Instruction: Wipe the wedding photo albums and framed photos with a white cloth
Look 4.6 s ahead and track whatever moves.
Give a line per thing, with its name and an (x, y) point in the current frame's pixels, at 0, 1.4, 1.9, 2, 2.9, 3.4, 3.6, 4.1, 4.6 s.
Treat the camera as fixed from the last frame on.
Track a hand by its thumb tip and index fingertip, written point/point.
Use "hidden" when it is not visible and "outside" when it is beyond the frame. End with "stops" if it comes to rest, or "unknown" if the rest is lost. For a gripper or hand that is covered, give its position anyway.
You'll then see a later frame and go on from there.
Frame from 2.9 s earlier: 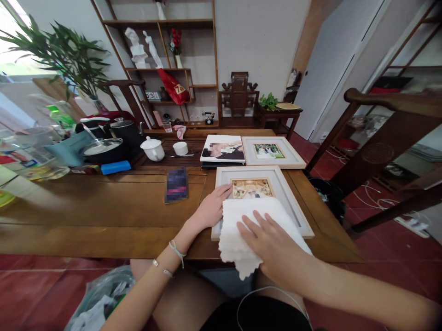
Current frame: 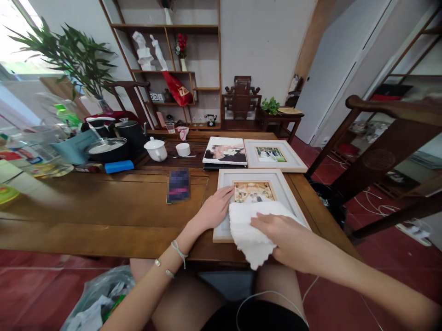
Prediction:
white cloth: (258, 228) (253, 211) (261, 212) (270, 201) (254, 227) (275, 186) (281, 193) (253, 238) (260, 201)
right hand: (278, 245)/(252, 235) (249, 229)/(241, 218) (251, 220)/(237, 208) (259, 208)/(246, 196) (267, 254)/(236, 227) (283, 200)/(263, 180) (281, 206)/(267, 188) (261, 259)/(238, 230) (268, 218)/(246, 198)

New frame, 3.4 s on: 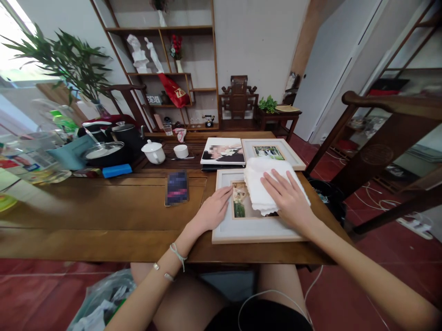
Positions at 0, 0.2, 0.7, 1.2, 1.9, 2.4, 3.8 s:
white cloth: (272, 185) (279, 191) (251, 237) (258, 201) (286, 229) (264, 183) (262, 165)
right hand: (281, 199)/(260, 179) (280, 204)/(264, 187) (260, 258)/(236, 231) (266, 217)/(244, 198) (302, 252)/(266, 231) (272, 199)/(251, 180) (269, 182)/(255, 163)

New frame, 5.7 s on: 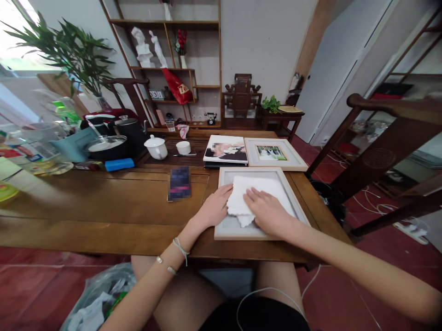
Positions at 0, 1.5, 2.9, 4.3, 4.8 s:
white cloth: (256, 198) (259, 221) (242, 188) (319, 236) (319, 236)
framed wedding photo with golden background: (258, 199) (258, 199) (258, 199) (236, 150) (301, 137)
left hand: (231, 202)/(239, 191) (231, 200)/(238, 189) (221, 187)/(216, 179) (192, 147)/(181, 131) (256, 160)/(258, 163)
right hand: (261, 213)/(245, 197) (272, 241)/(246, 217) (253, 202)/(231, 185) (334, 194)/(304, 173) (340, 157)/(342, 148)

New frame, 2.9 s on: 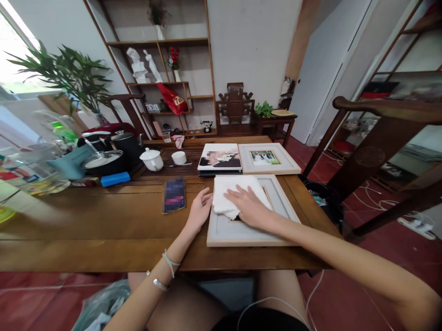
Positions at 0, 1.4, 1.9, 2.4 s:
white cloth: (236, 195) (315, 239) stops
framed wedding photo with golden background: (251, 206) (223, 160) (289, 142) hidden
left hand: (214, 195)/(210, 188) (180, 160)/(170, 145) (248, 167)/(251, 169) (256, 164)/(254, 166)
right hand: (246, 209)/(225, 193) (318, 198)/(292, 177) (328, 159)/(329, 150) unknown

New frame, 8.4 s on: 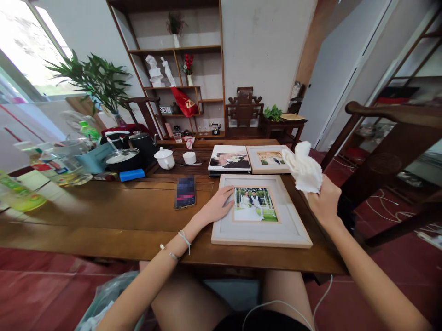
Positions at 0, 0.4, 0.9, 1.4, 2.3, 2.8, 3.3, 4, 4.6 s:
white cloth: (304, 169) (276, 178) (274, 181) (266, 228) (264, 210) (268, 195) (267, 202) (282, 185) (255, 231)
right hand: (308, 184)/(305, 171) (273, 187)/(263, 174) (270, 191)/(262, 179) (278, 249)/(252, 223) (268, 228)/(252, 209) (274, 210)/(255, 190) (265, 219)/(251, 200) (282, 199)/(268, 183) (258, 255)/(240, 225)

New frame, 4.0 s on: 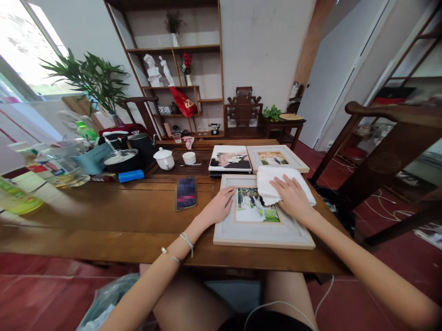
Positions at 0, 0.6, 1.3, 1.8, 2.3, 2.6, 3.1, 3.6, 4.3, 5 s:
white cloth: (283, 186) (257, 233) (236, 174) (265, 179) (251, 219) (255, 217) (269, 189) (256, 234) (258, 196) (280, 219)
right hand: (283, 200)/(269, 184) (261, 257)/(242, 227) (246, 184)/(230, 172) (264, 188)/(256, 182) (238, 236)/(235, 226) (245, 232)/(233, 215) (264, 201)/(255, 187) (261, 261)/(238, 232) (261, 210)/(244, 195) (291, 238)/(259, 214)

